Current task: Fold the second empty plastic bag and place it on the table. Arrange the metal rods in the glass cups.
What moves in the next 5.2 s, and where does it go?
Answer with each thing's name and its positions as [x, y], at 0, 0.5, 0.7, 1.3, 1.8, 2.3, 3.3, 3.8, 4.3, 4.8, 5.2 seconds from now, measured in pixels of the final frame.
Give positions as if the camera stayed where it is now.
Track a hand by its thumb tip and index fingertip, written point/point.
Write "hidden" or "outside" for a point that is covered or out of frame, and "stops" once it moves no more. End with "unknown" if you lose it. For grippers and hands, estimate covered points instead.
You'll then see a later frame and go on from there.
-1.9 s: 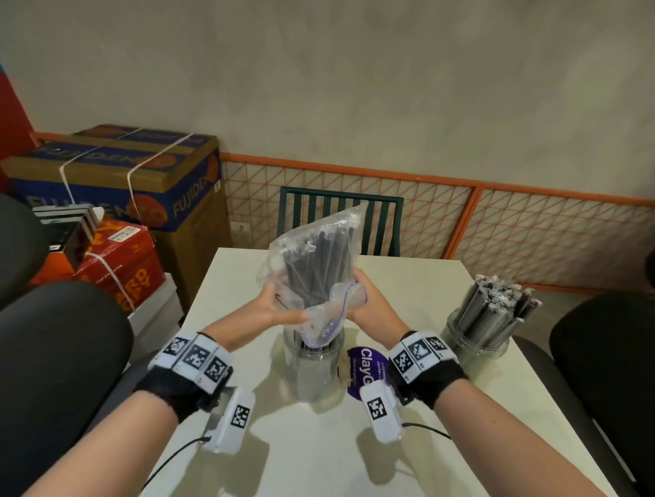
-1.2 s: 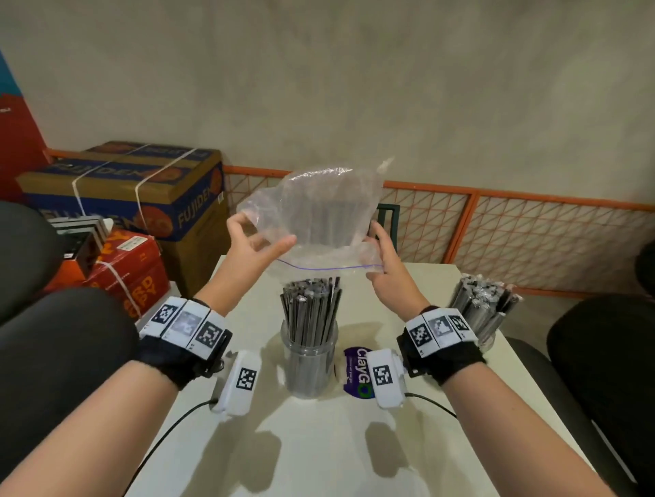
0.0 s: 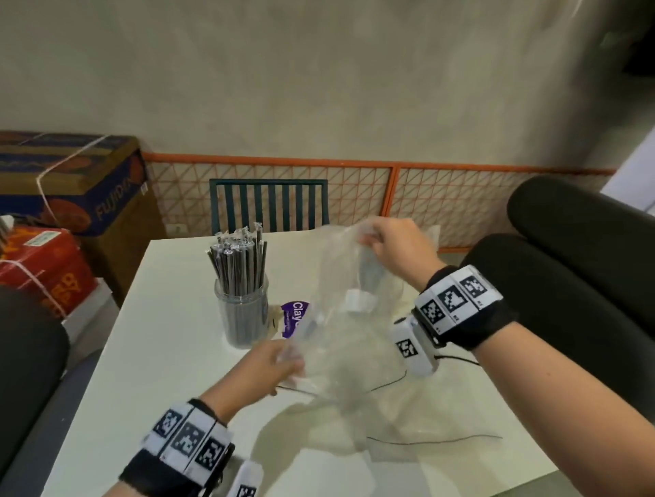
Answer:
clear plastic zip bag: [348, 313] [362, 330] [358, 319] [396, 339] [427, 379] [425, 373] [432, 351] stops
bundle of wrapped metal rods: [372, 268] [372, 268] [372, 268] [372, 268] [372, 268] [372, 268] [378, 256] [372, 258] [375, 244] [378, 253] [379, 258]
left hand: [306, 358]/[310, 356] [337, 308]/[335, 300] [320, 297]/[326, 297] [326, 350]/[328, 372] [379, 384]/[337, 364] [409, 418]/[398, 351] [393, 262]/[357, 231] [378, 245]/[347, 225] [382, 236]/[361, 213] [393, 251]/[361, 227] [391, 239]/[350, 220]
right hand: [364, 234]/[353, 235] [362, 264]/[365, 233] [413, 290]/[431, 266] [458, 336]/[461, 370] [476, 384]/[485, 388] [422, 412]/[411, 349] [377, 272]/[386, 236] [399, 271]/[387, 234] [381, 246]/[376, 226] [377, 269]/[383, 236] [400, 267]/[391, 229]

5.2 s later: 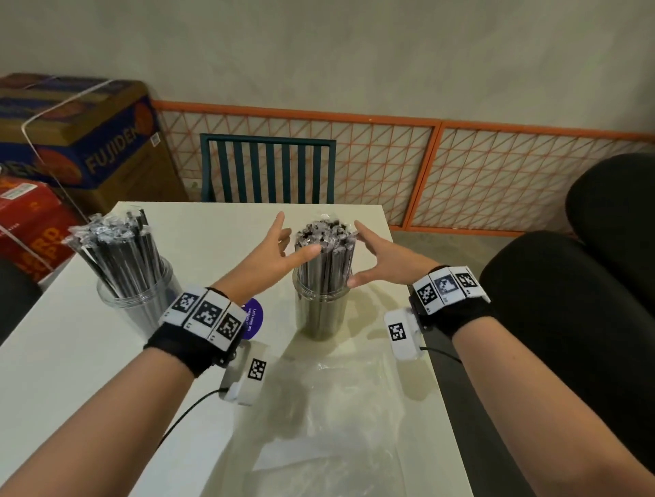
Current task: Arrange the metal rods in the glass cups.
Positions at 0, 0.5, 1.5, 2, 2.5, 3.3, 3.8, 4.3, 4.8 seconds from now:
bundle of wrapped metal rods: [323, 264] [326, 247] [328, 258] [330, 261] [332, 245] [327, 258] [329, 256] [328, 260] [332, 261]
left hand: [321, 247]/[283, 210] [326, 252]/[300, 203] [343, 245]/[296, 206] [326, 238]/[292, 194] [339, 242]/[310, 210] [332, 260]/[308, 215] [345, 252]/[302, 211] [347, 264]/[295, 214] [332, 272]/[302, 219]
right hand: [343, 284]/[354, 223] [336, 251]/[336, 213] [325, 286]/[353, 222] [343, 282]/[354, 224] [333, 245]/[337, 216] [330, 290]/[344, 216] [334, 268]/[340, 223] [335, 287]/[349, 224] [342, 291]/[347, 228]

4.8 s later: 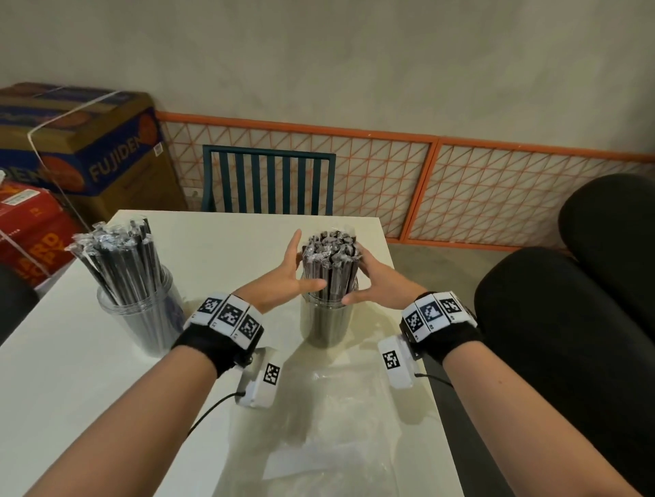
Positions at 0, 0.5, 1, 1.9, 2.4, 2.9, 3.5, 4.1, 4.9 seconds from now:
left hand: [330, 283]/[301, 230] [348, 273]/[309, 233] [333, 276]/[314, 241] [339, 277]/[295, 238] [174, 364]/[156, 362] [133, 272]/[128, 235] [113, 291]/[123, 243] [122, 275]/[113, 229] [113, 296]/[133, 255]
right hand: [339, 302]/[345, 240] [331, 292]/[345, 249] [334, 286]/[344, 255] [346, 298]/[364, 254] [246, 310]/[248, 288] [107, 288]/[169, 233] [110, 304]/[139, 254] [112, 295]/[162, 245] [115, 300]/[141, 252]

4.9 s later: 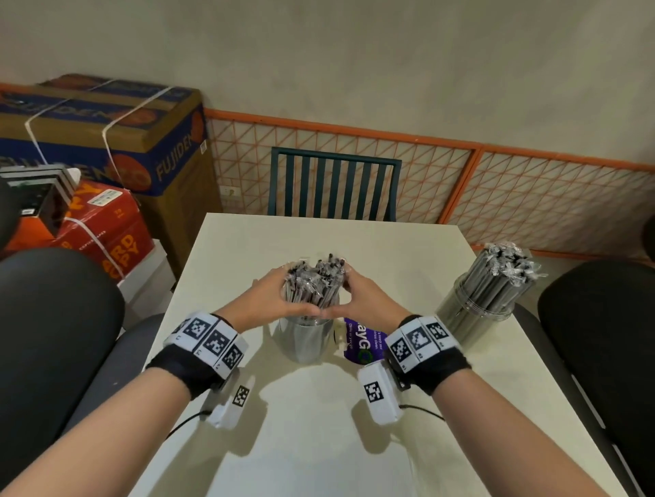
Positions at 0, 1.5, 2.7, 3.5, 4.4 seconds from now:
bundle of wrapped metal rods: [312, 295] [317, 295] [317, 299] [314, 294] [314, 282]
left hand: [328, 311]/[316, 268] [324, 319]/[320, 264] [322, 327]/[319, 266] [320, 313]/[316, 249] [326, 295]/[322, 248]
right hand: [316, 314]/[321, 265] [314, 322]/[321, 272] [311, 328]/[322, 271] [305, 318]/[321, 265] [310, 296]/[319, 256]

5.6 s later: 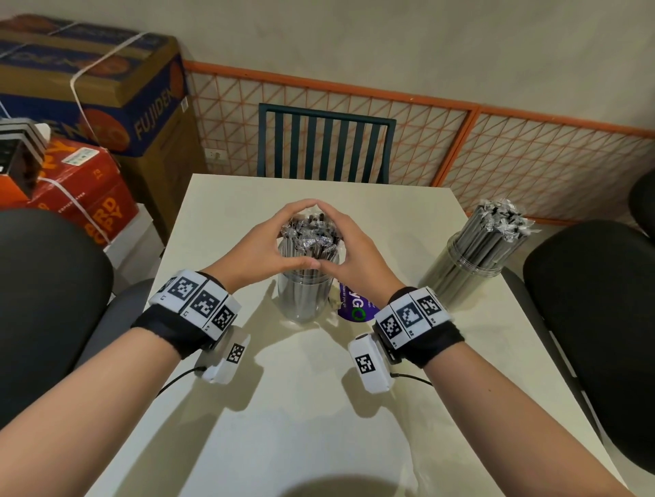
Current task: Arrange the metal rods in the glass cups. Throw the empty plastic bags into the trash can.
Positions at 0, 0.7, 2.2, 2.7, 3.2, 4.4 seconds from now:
clear plastic zip bag: [455, 425] [455, 425] [478, 418] [513, 412] outside [654, 461]
clear plastic zip bag: hidden hidden hidden [502, 411] [580, 495] [604, 436]
bundle of wrapped metal rods: [309, 253] [309, 253] [353, 285] stops
left hand: [320, 261]/[317, 201] [316, 258]/[310, 218] [436, 422]/[421, 420] [443, 425]/[450, 413] [583, 445]/[523, 431] [571, 382]/[575, 388]
right hand: [312, 260]/[320, 201] [311, 262]/[326, 219] [521, 398]/[536, 384] [546, 402]/[531, 386] [580, 393]/[604, 401] [603, 384]/[611, 381]

